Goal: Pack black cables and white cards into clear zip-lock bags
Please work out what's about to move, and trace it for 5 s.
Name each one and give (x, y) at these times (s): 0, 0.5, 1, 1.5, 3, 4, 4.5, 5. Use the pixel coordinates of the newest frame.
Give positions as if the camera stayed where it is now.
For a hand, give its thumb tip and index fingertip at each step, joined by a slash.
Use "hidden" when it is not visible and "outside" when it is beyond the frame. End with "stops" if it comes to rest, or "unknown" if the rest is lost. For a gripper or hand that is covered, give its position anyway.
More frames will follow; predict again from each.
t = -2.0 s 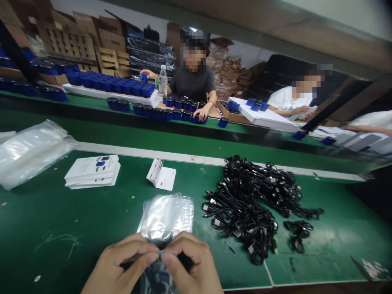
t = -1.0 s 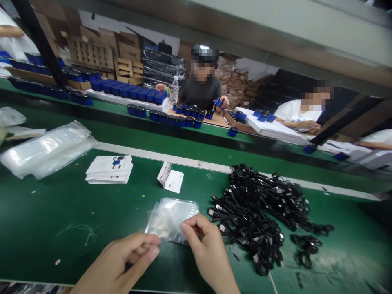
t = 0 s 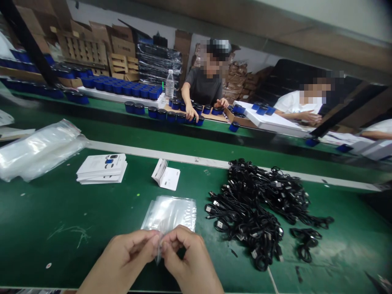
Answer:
clear zip-lock bag: (159, 238) (159, 223) (155, 222) (152, 217) (132, 190) (157, 214) (145, 220) (149, 219)
white printed card: hidden hidden hidden (163, 174) (162, 208) (159, 220) (142, 219) (144, 217)
left hand: (163, 238)/(161, 255) (168, 236)/(160, 258) (139, 230)/(132, 249) (143, 226)/(138, 240) (125, 203)/(127, 211) (153, 231)/(152, 243) unknown
right hand: (166, 242)/(160, 253) (171, 233)/(166, 250) (170, 227)/(168, 237) (158, 172)/(163, 170) (168, 207)/(169, 217) (167, 241)/(158, 243) (158, 236)/(153, 232) (213, 209)/(203, 200)

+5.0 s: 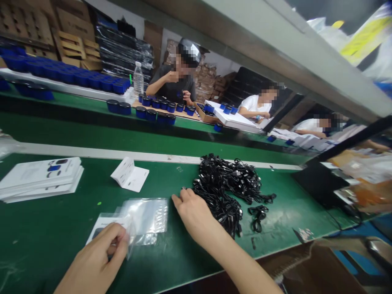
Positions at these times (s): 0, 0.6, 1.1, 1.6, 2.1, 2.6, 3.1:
clear zip-lock bag: (111, 231) (106, 233) (115, 240) (117, 269) (122, 269) (133, 266) (132, 267)
white printed card: (105, 229) (102, 231) (110, 236) (114, 277) (122, 275) (127, 284) (128, 289)
coiled black USB cable: hidden (141, 237) (130, 246) (108, 260) (121, 266) (131, 257) (130, 270)
left hand: (131, 238)/(127, 247) (126, 239)/(125, 243) (128, 261)/(133, 262) (127, 247)/(123, 250) (119, 236)/(117, 250) (128, 248)/(133, 256) unknown
right hand: (184, 206)/(175, 199) (156, 240)/(150, 242) (137, 245)/(137, 244) (140, 241)/(138, 239) (147, 239)/(149, 252) (132, 256)/(137, 246) (136, 248)/(132, 250)

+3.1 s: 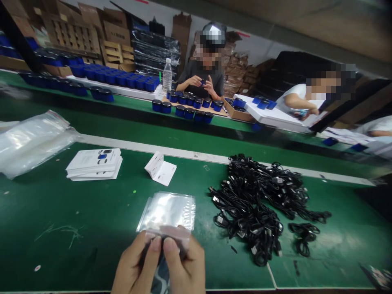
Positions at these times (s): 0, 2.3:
right hand: (168, 240)/(163, 240) (144, 258)/(142, 264)

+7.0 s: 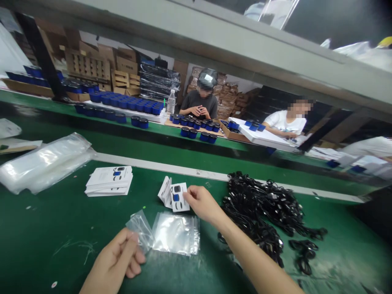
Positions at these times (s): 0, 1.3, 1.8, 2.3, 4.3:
clear zip-lock bag: (140, 231) (159, 229) (161, 233) (162, 236) (175, 253)
white printed card: (179, 198) (171, 239) (165, 235) (159, 232) (170, 249)
coiled black USB cable: hidden hidden hidden (224, 209) (175, 250)
left hand: (140, 233)/(138, 253) (171, 255)/(170, 259) unknown
right hand: (183, 195)/(185, 205) (182, 255)/(173, 264) (186, 238)/(183, 229) (214, 203)/(209, 203) (179, 257)/(184, 265)

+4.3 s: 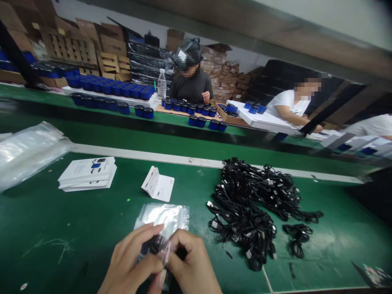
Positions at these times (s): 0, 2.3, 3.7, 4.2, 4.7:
clear zip-lock bag: (156, 247) (154, 256) hidden hidden hidden
white printed card: (151, 244) (153, 264) hidden hidden hidden
coiled black USB cable: (156, 245) (154, 258) hidden hidden hidden
clear zip-lock bag: hidden hidden (117, 257) (154, 230) (144, 234)
right hand: (160, 252)/(164, 261) (168, 232)/(166, 246) (139, 265)/(135, 252) (166, 240)/(165, 253) (140, 253)/(155, 262)

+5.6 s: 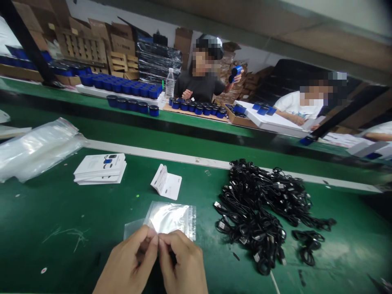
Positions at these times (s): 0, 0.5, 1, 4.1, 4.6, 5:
clear zip-lock bag: (140, 233) (141, 231) (143, 231) (152, 219) (150, 220) (154, 219)
left hand: (160, 236)/(156, 253) (154, 244)/(145, 269) (138, 239)/(131, 260) (170, 232)/(165, 243) (167, 228)/(163, 241) (165, 236)/(167, 233)
right hand: (165, 241)/(155, 247) (163, 244)/(160, 260) (164, 225)/(165, 234) (211, 213)/(202, 197) (200, 226)/(193, 221) (194, 239)/(188, 231)

